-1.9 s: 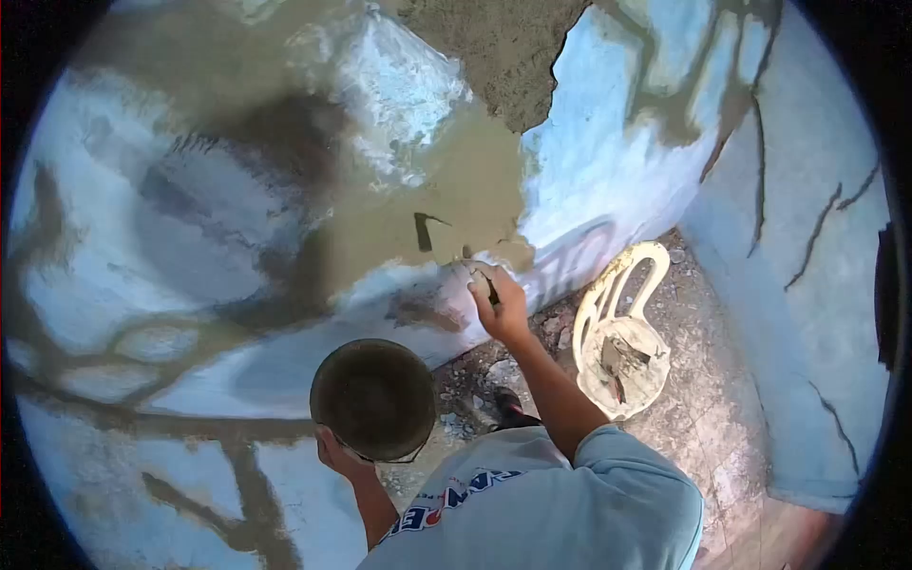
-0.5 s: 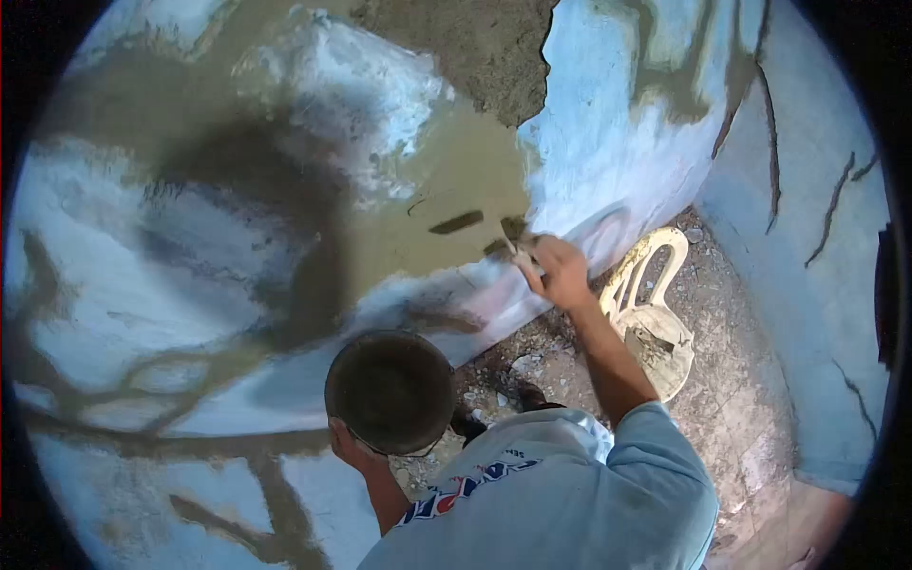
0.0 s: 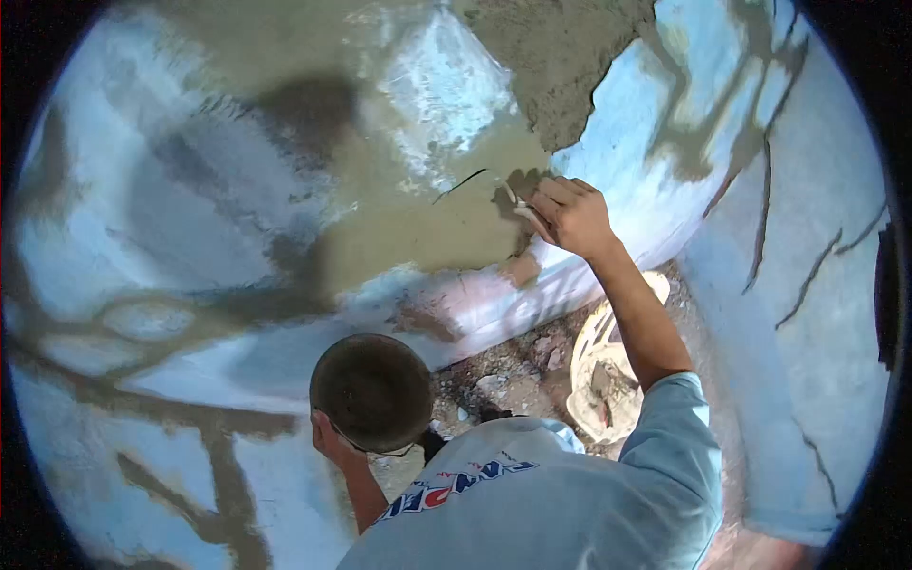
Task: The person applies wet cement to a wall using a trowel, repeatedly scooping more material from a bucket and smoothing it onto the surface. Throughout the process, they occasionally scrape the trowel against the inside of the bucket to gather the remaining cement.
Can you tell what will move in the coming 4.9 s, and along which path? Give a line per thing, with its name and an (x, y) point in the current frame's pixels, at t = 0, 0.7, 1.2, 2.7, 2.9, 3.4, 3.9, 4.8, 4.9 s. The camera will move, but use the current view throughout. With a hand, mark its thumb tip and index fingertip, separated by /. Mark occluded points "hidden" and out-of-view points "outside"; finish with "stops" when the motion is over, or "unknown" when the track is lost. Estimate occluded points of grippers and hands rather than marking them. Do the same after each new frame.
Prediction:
round cement bucket: (372, 393) (368, 398) (366, 402) (370, 395) (369, 400) (359, 400) (356, 412) (363, 407) (365, 407)
pointed masonry trowel: (494, 188) (503, 166) (505, 173) (487, 147) (513, 102) (520, 212) (515, 233) (481, 262) (502, 234)
left hand: (318, 413)/(324, 400) (319, 421)/(323, 409) (319, 424)/(325, 415) (315, 415)/(323, 405) (317, 424)/(324, 413) (303, 419)/(313, 404) (302, 431)/(309, 417) (303, 420)/(316, 407) (304, 423)/(318, 409)
right hand: (528, 211)/(531, 197) (548, 197)/(551, 190) (556, 197)/(553, 189) (528, 171)/(532, 159) (558, 133)/(571, 128) (528, 244)/(521, 244) (517, 257)/(508, 276) (492, 284)/(493, 284) (509, 258)/(506, 258)

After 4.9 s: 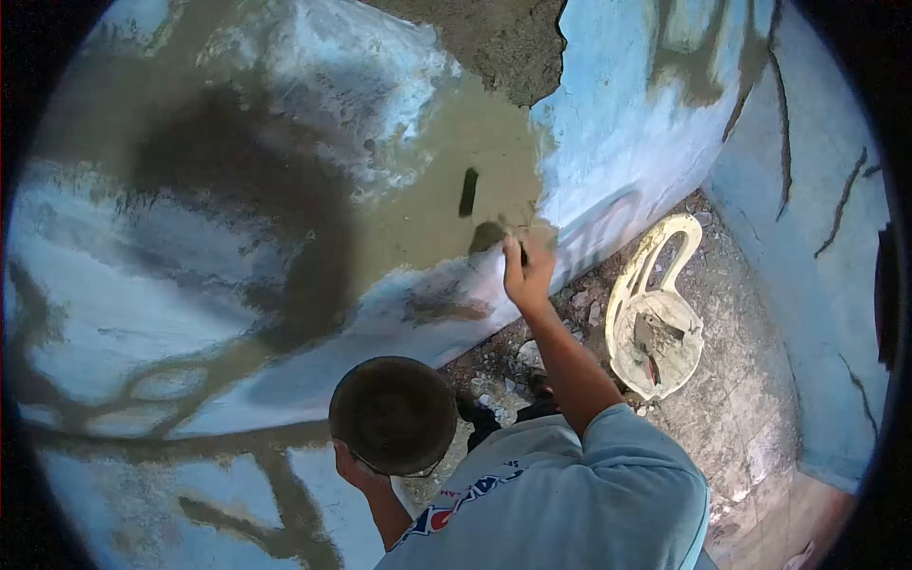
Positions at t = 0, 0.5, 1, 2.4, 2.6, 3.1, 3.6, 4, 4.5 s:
round cement bucket: (393, 416) (395, 412) (400, 412) (366, 396) (368, 393) (374, 393) (392, 371) (386, 389) (378, 396)
pointed masonry trowel: (496, 211) (454, 263) (513, 166) (372, 394) (366, 386) (363, 411) (393, 406) (421, 401) (409, 404)
left hand: (336, 443)/(348, 426) (338, 438)/(348, 420) (344, 438)/(353, 418) (314, 443)/(321, 419) (319, 440)/(325, 418) (322, 439)/(329, 427) (338, 425)/(346, 406) (334, 426)/(343, 416) (326, 440)/(327, 419)
right hand: (508, 238)/(506, 237) (474, 283)/(479, 281) (538, 189)/(537, 181) (403, 389)/(405, 375) (389, 384)/(396, 375) (384, 410)/(386, 403) (395, 404)/(396, 397) (458, 382)/(442, 378) (443, 389)/(432, 374)

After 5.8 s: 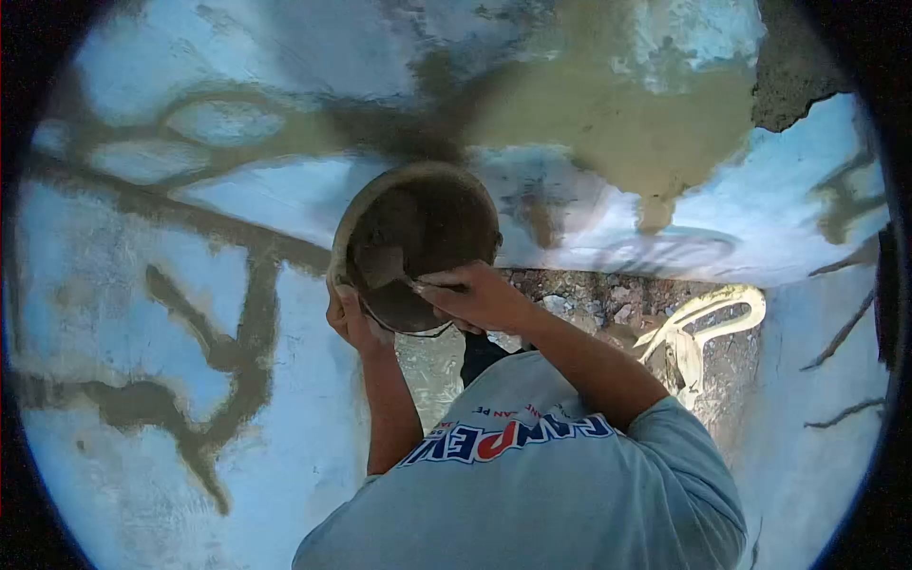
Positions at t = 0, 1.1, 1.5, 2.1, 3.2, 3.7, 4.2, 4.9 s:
round cement bucket: (416, 247) (397, 236) (416, 243) (425, 245) (418, 283) (419, 280) (420, 279) (438, 273)
pointed masonry trowel: (390, 271) (416, 298) (460, 249) (426, 281) (639, 185) (623, 204) (623, 169) (616, 185)
left hand: (337, 290)/(350, 266) (329, 284)/(326, 258) (344, 277)/(345, 255) (354, 273)/(358, 250) (344, 298)/(355, 284) (340, 291)/(358, 279) (345, 288)/(362, 275) (362, 278)/(376, 265)
right hand: (429, 295)/(421, 292) (461, 298)/(451, 287) (500, 252)/(499, 240) (457, 292)/(443, 277) (631, 218)/(637, 216) (621, 234)/(611, 242) (620, 193)/(601, 204) (619, 208)/(618, 215)

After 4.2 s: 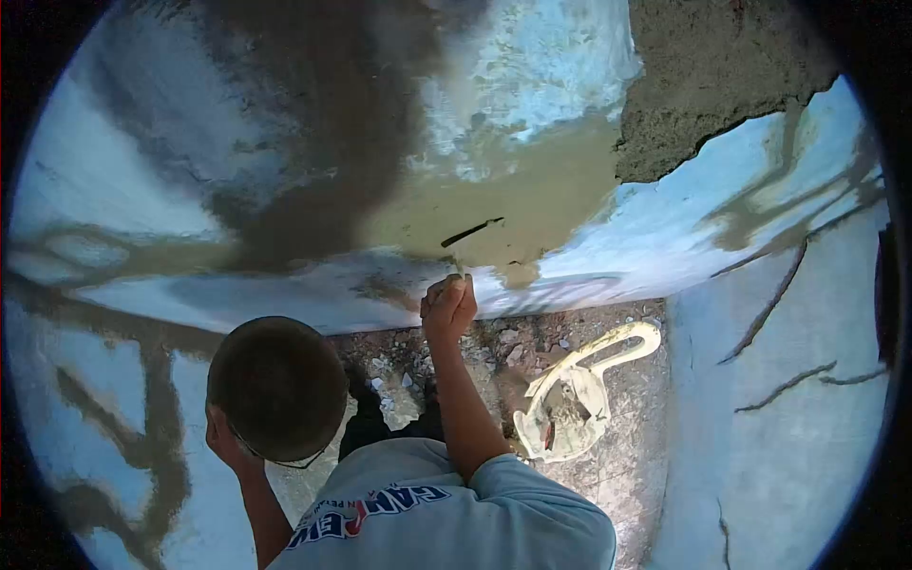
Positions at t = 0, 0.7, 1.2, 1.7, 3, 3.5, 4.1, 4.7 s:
round cement bucket: (278, 390) (293, 382) (297, 385) (293, 390) (297, 385) (297, 390) stops
pointed masonry trowel: (466, 249) (464, 261) (471, 245) (513, 234) (489, 260) (485, 234) (505, 242) (552, 235)
left hand: (213, 409)/(226, 393) (225, 398)/(236, 382) (231, 399)/(240, 381) (231, 404)/(239, 388) stops
right hand: (462, 280)/(445, 290) (468, 287)/(470, 292) (471, 276)/(472, 282) (502, 271)/(488, 286) (494, 289)/(500, 291) (485, 269)/(472, 282) (503, 275)/(504, 272) (552, 272)/(531, 289)

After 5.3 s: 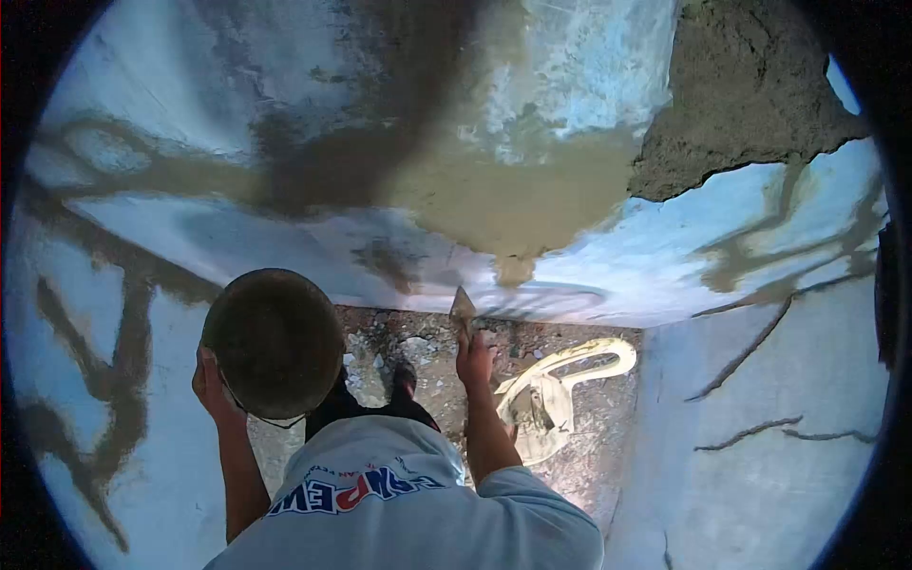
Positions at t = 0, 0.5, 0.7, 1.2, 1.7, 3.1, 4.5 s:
round cement bucket: (274, 345) (286, 338) (294, 344) (279, 378) (263, 377) (292, 346) (280, 339)
pointed masonry trowel: (463, 312) (393, 338) (329, 355) (286, 375) (256, 401) (480, 257) (489, 252)
left hand: (205, 351)/(217, 337) (241, 342)/(229, 321) (243, 343)/(235, 321) (224, 382)/(215, 362) (206, 382)/(198, 363) (249, 363)/(246, 333) (235, 348)/(231, 315)
right hand: (457, 336)/(466, 336) (426, 372)/(427, 348) (380, 372)/(376, 350) (320, 387)/(314, 367) (274, 412)/(284, 399) (456, 282)/(471, 285) (460, 277)/(470, 284)

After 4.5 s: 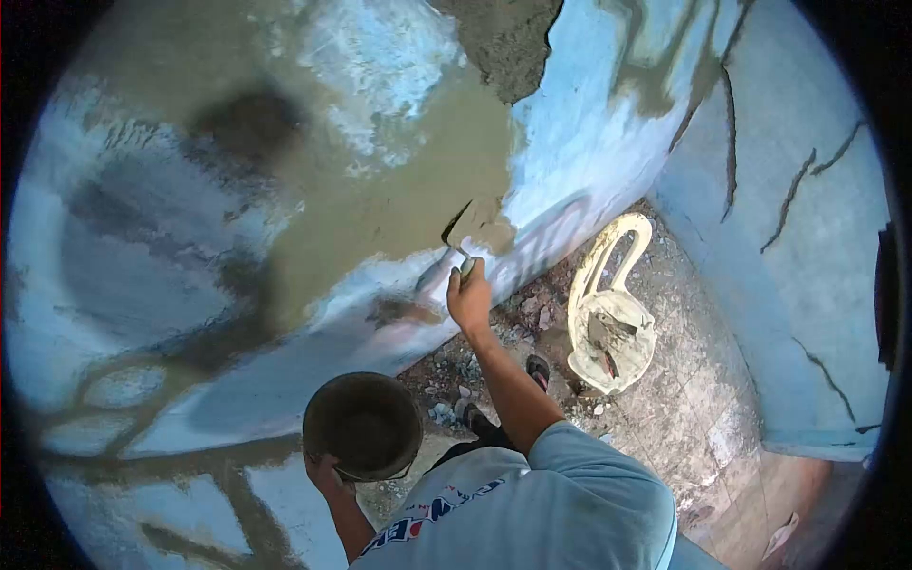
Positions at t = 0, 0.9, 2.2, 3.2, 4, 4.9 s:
round cement bucket: (363, 427) (366, 431) (364, 423) (363, 416) (358, 413) (304, 438)
pointed masonry trowel: (459, 237) (423, 291) (435, 284) (465, 243) (418, 324) (321, 422)
left hand: (334, 459)/(313, 439) (338, 458)/(319, 439) (331, 445)/(316, 425) (328, 441)/(311, 423) (332, 438)/(311, 420) (298, 478)/(247, 464)
right hand: (453, 273)/(465, 271) (427, 324)/(437, 319) (434, 315)/(447, 309) (447, 281)/(452, 281) (429, 360)/(435, 347) (337, 401)/(327, 393)

